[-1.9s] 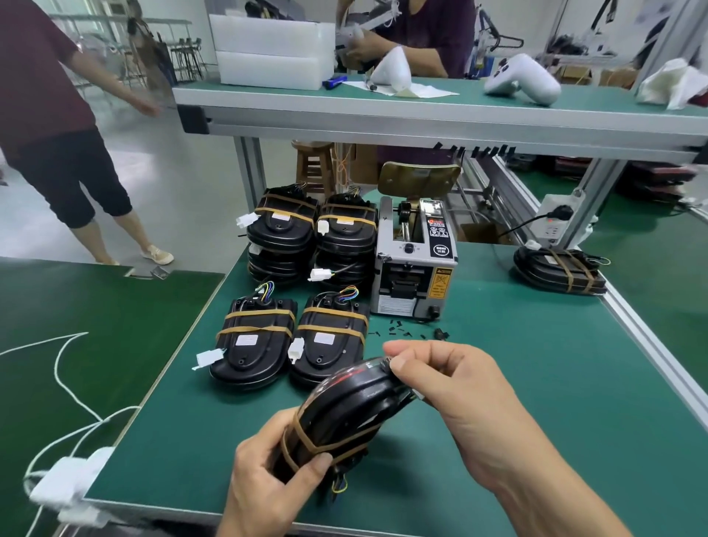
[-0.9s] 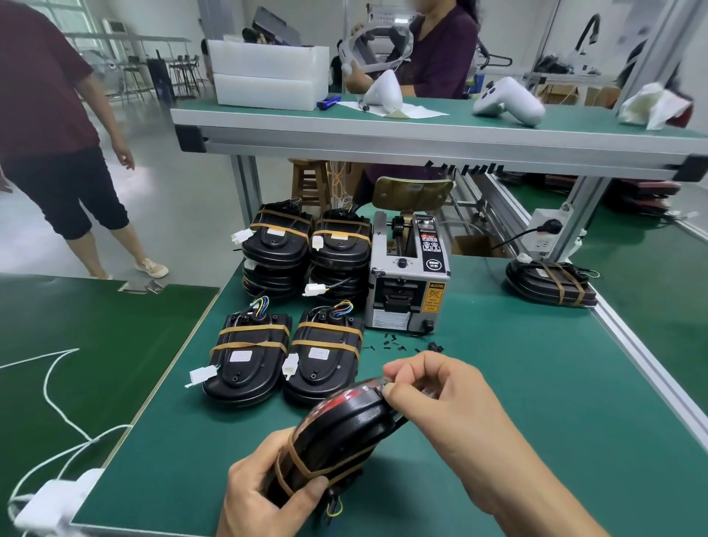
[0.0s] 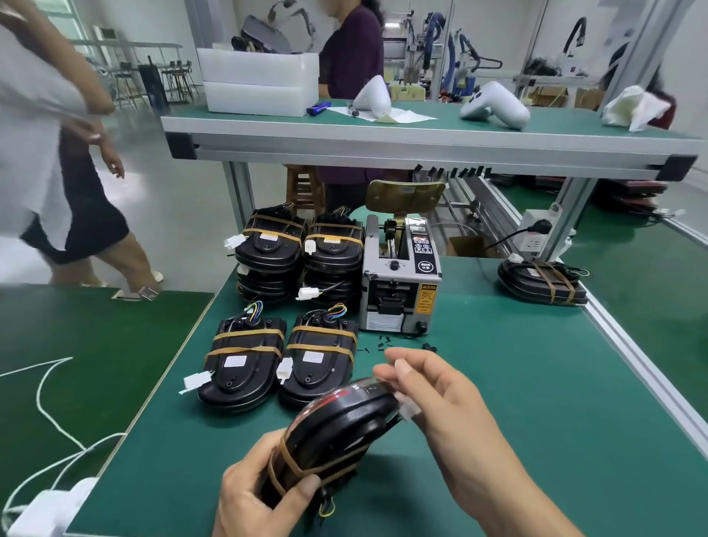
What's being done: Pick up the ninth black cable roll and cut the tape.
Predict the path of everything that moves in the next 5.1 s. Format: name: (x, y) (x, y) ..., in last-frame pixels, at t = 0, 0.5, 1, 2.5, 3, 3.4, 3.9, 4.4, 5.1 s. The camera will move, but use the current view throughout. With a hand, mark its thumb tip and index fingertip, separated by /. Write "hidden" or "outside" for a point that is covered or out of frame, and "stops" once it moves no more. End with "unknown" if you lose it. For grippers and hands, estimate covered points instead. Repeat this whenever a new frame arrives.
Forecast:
black oval unit with rubber bands and cable: (332, 438) (341, 431) (342, 432) (349, 434) (340, 420) (315, 430) (329, 417) (331, 416) (326, 423)
left hand: (318, 485)/(309, 428) (333, 480)/(324, 430) (336, 485)/(325, 427) (339, 493)/(329, 430) (341, 484)/(314, 408) (293, 465)/(284, 406) (295, 464)/(279, 401) (296, 456)/(279, 398) (299, 466)/(280, 401)
right hand: (389, 364)/(380, 359) (402, 323)/(392, 332) (402, 303)/(392, 309) (375, 376)/(378, 381) (386, 351)/(383, 362) (344, 354)/(339, 361) (429, 347)/(438, 367) (399, 336)/(403, 353) (329, 369)/(362, 392)

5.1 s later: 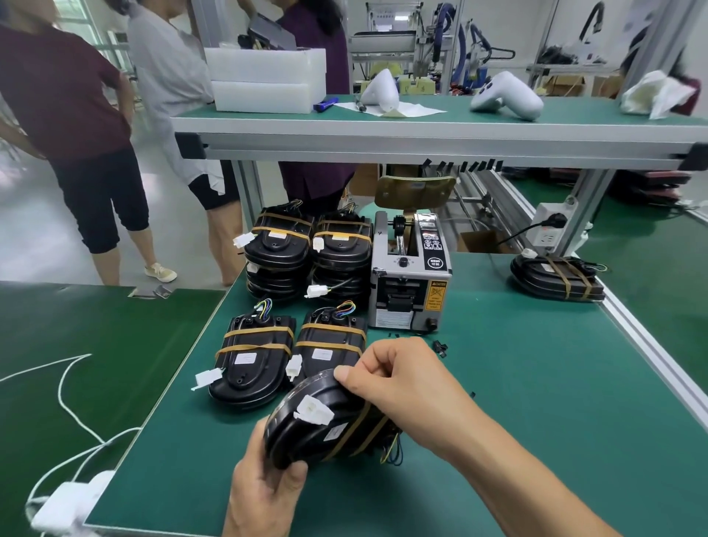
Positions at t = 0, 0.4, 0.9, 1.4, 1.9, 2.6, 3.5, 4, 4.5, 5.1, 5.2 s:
black oval unit with rubber bands and cable: (334, 421) (338, 417) (346, 421) (366, 422) (365, 421) (365, 422) stops
small piece of black tape: hidden hidden hidden hidden hidden hidden (437, 355) (431, 381) (427, 381) hidden hidden
left hand: (307, 464)/(288, 399) (312, 457)/(293, 398) (330, 456)/(303, 397) (329, 462)/(314, 400) (330, 465)/(314, 403) (330, 461)/(313, 402) (327, 455)/(310, 401) (326, 461)/(309, 405) stops
right hand: (337, 367)/(370, 390) (366, 336)/(385, 364) (347, 372)/(373, 388) (419, 306)/(411, 316) (410, 296)/(410, 299) (402, 294)/(408, 296) (437, 359)/(446, 367) (432, 379)/(442, 395) (436, 383)/(436, 395) (440, 386)/(440, 396) (439, 384)/(444, 395)

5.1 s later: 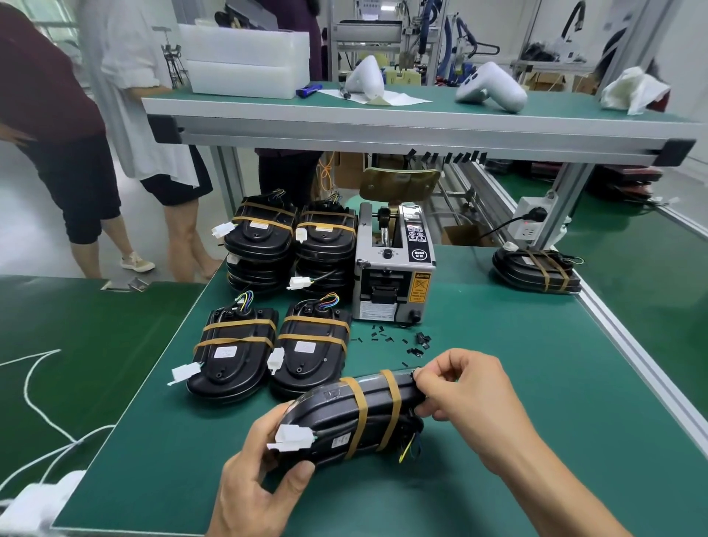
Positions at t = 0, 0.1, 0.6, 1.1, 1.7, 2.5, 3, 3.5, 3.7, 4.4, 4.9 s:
left hand: (311, 458)/(295, 397) (312, 456)/(296, 396) (316, 457)/(297, 397) (313, 457)/(297, 396) (317, 465)/(298, 400) (321, 473)/(302, 388) (321, 455)/(300, 393) (323, 466)/(306, 395) (324, 468)/(310, 398) (321, 460)/(303, 393) (321, 457)/(304, 393)
right hand: (422, 376)/(423, 387) (421, 374)/(427, 385) (407, 366)/(404, 371) (408, 362)/(405, 372) (424, 351)/(411, 379) (336, 359)/(368, 372) (396, 286)/(388, 300) (395, 291)/(391, 288) (391, 288)/(392, 289) (389, 287)/(393, 291) (394, 339)/(401, 345)

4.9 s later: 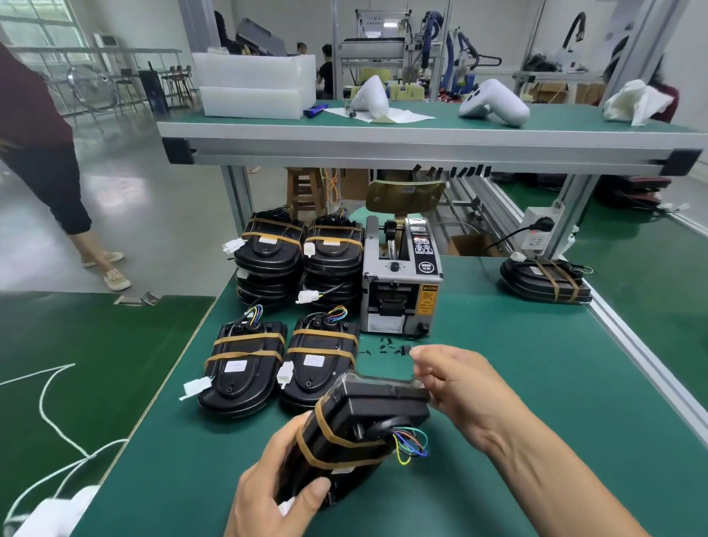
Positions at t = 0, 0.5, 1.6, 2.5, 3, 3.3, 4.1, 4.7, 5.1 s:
black oval unit with rubber bands and cable: (350, 437) (349, 440) (349, 440) (350, 440) (345, 439) (348, 438) (351, 430) (317, 376) (301, 356)
left hand: (332, 475)/(314, 408) (330, 476)/(315, 412) (330, 483)/(316, 414) (332, 481)/(317, 414) (333, 481)/(315, 414) (332, 479)/(320, 410) (329, 469)/(315, 405) (286, 376)/(292, 372) (280, 352)/(283, 359)
right hand: (403, 354)/(410, 360) (402, 388)/(403, 401) (393, 392)/(406, 411) (405, 378)/(396, 376) (383, 381)/(391, 377) (389, 378)/(392, 383) (410, 375)/(399, 358) (373, 316)/(351, 324) (344, 292)/(327, 314)

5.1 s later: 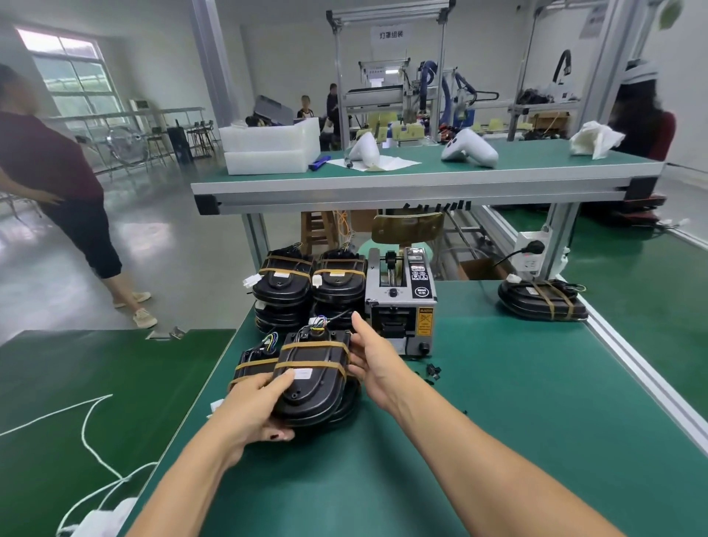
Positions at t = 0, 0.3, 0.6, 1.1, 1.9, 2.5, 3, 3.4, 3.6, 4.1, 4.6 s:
black oval unit with rubber bands and cable: (311, 374) (290, 373) (272, 375) (274, 367) stops
left hand: (293, 371)/(295, 378) (267, 374)/(270, 372) (249, 375)/(250, 382) (247, 362)/(239, 395) (231, 375)/(233, 399) (236, 375)/(237, 397) (235, 373)/(238, 395) (227, 376)/(230, 397) (231, 375)/(234, 397) (239, 377)/(241, 398) (238, 377)/(242, 400)
right hand: (347, 316)/(333, 337) (332, 317)/(320, 338) (319, 322)/(308, 345) (376, 377)/(368, 378) (385, 335)/(376, 337) (392, 323)/(393, 330) (391, 321)/(393, 325) (387, 341)/(383, 351) (395, 328)/(392, 333) (395, 321)/(393, 323) (391, 318)/(399, 320)

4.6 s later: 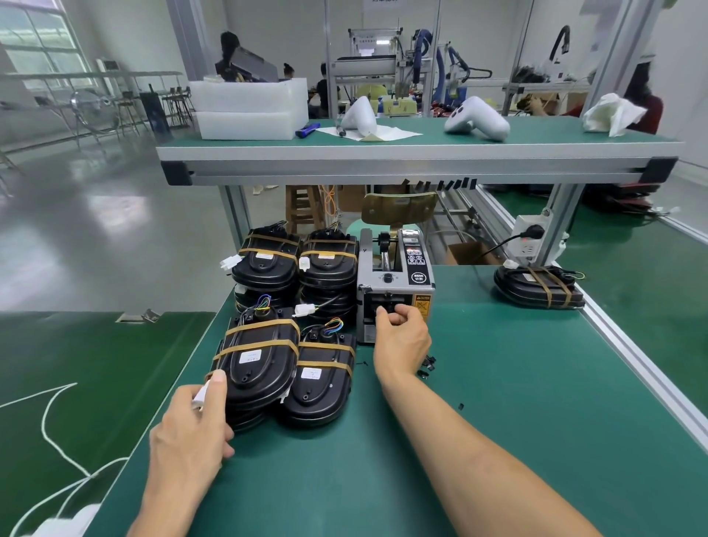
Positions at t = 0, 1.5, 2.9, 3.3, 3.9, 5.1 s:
black power plug with cord: (534, 231) (534, 231) hidden hidden hidden (464, 266)
left hand: (213, 372)/(219, 397) (302, 398)/(297, 390) unknown
right hand: (385, 306)/(393, 308) (410, 363)/(407, 366) unknown

